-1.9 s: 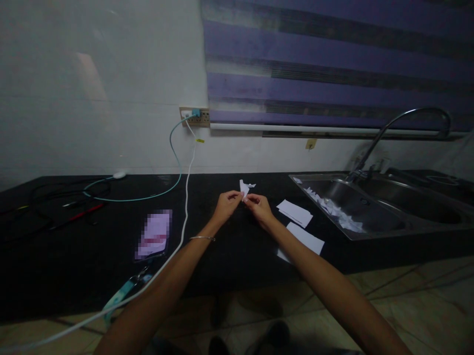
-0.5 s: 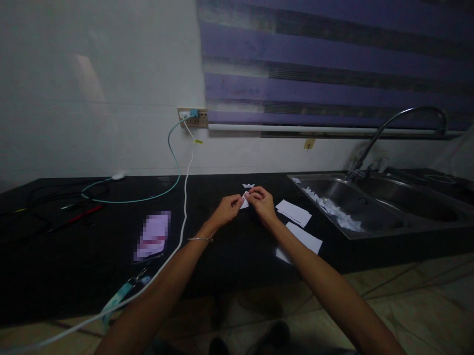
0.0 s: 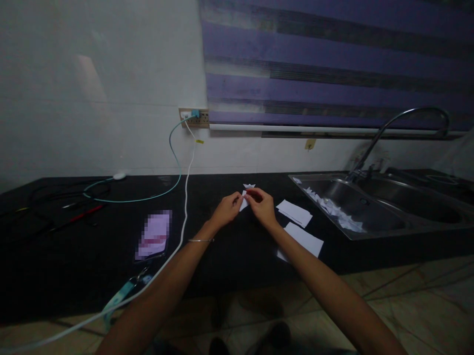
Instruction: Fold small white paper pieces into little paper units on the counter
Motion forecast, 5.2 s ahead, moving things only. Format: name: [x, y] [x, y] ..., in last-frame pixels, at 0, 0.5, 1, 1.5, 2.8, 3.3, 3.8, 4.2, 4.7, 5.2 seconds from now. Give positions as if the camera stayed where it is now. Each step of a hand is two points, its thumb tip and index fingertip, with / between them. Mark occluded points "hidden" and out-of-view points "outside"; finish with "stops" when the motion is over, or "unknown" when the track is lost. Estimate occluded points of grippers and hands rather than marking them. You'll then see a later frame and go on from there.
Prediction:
left hand: [244, 198]/[243, 204] [242, 198]/[241, 205] [243, 200]/[242, 206] [243, 201]/[243, 204] [242, 201]/[240, 207] [245, 204]/[242, 211] stops

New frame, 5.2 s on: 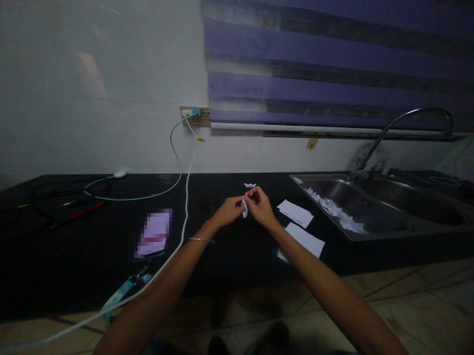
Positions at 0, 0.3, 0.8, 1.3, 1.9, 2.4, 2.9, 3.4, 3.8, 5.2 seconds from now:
small white folded origami paper: [244, 207] [242, 204] [246, 198] [243, 200] [243, 206] [244, 208] [239, 200] [245, 197] stops
left hand: [246, 205]/[248, 207] [240, 203]/[239, 207] [245, 197]/[248, 202] [246, 201]/[246, 213] [248, 203]/[245, 219] [250, 206]/[244, 221] [242, 195]/[244, 210] [242, 199]/[242, 195] [243, 198]/[242, 198] [241, 195]/[239, 192]
right hand: [244, 198]/[250, 197] [244, 201]/[247, 196] [248, 200]/[248, 201] [246, 203]/[243, 193] [245, 202]/[244, 198] [246, 204]/[249, 198] [245, 208]/[241, 199] [250, 196]/[248, 195] stops

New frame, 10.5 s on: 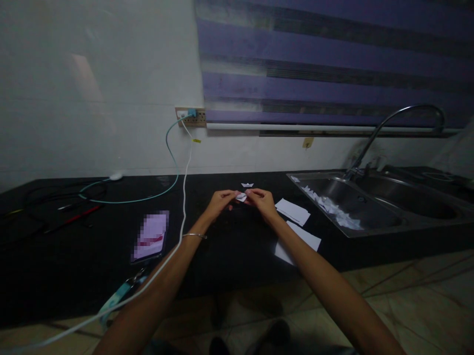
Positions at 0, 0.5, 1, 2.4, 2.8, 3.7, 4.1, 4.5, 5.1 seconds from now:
left hand: [239, 194]/[241, 195] [240, 198]/[241, 194] [239, 195]/[241, 192] [242, 199]/[240, 211] [241, 199]/[239, 210] [242, 199]/[240, 213] [242, 201]/[239, 215] [239, 195]/[245, 210] [240, 198]/[246, 205]

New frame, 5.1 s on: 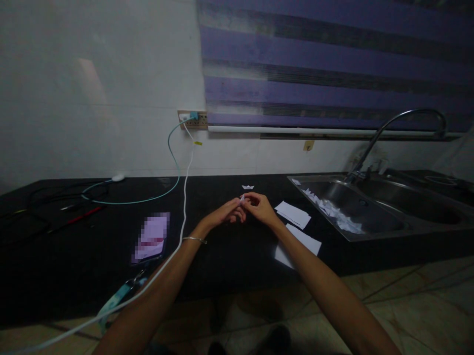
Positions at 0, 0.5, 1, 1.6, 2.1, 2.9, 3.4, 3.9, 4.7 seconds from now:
small white folded origami paper: [242, 201] [241, 205] [239, 208] [241, 200] [233, 202] [242, 204] [241, 201] [243, 202] [236, 205]
left hand: [241, 201]/[246, 208] [240, 200]/[246, 210] [241, 197]/[243, 215] [243, 201]/[245, 210] [244, 203]/[244, 211] [248, 203]/[245, 213] [245, 203]/[245, 214] [243, 200]/[244, 216] [241, 205]/[239, 221]
right hand: [242, 203]/[240, 198] [243, 205]/[238, 204] [240, 208]/[239, 210] [239, 204]/[234, 200] [242, 205]/[239, 200] [244, 207]/[243, 206] [244, 204]/[240, 202] [243, 204]/[244, 208] [241, 204]/[240, 211]

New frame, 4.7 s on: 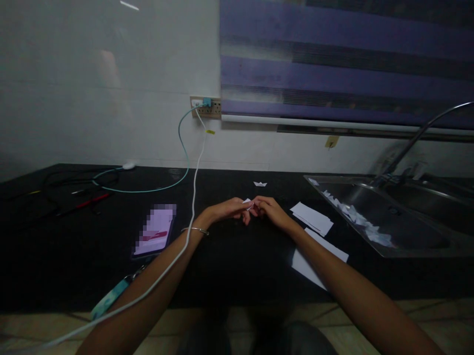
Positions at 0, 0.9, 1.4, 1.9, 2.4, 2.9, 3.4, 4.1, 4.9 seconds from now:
small white folded origami paper: [248, 202] [257, 197] [257, 198] [256, 199] [250, 202] [250, 199] [250, 203] [250, 196] [246, 194]
left hand: [254, 203]/[251, 220] [248, 193]/[256, 216] [251, 194]/[256, 216] [253, 192]/[259, 214] [253, 198]/[247, 213] [250, 195]/[246, 212] [249, 198]/[245, 208] [245, 193]/[244, 201] [247, 190]/[246, 205]
right hand: [253, 202]/[252, 210] [258, 198]/[256, 197] [258, 199]/[252, 196] [258, 199]/[254, 191] [255, 201]/[251, 198] [253, 199]/[253, 199] [253, 200]/[253, 201] [255, 196]/[254, 191] [252, 199]/[251, 201]

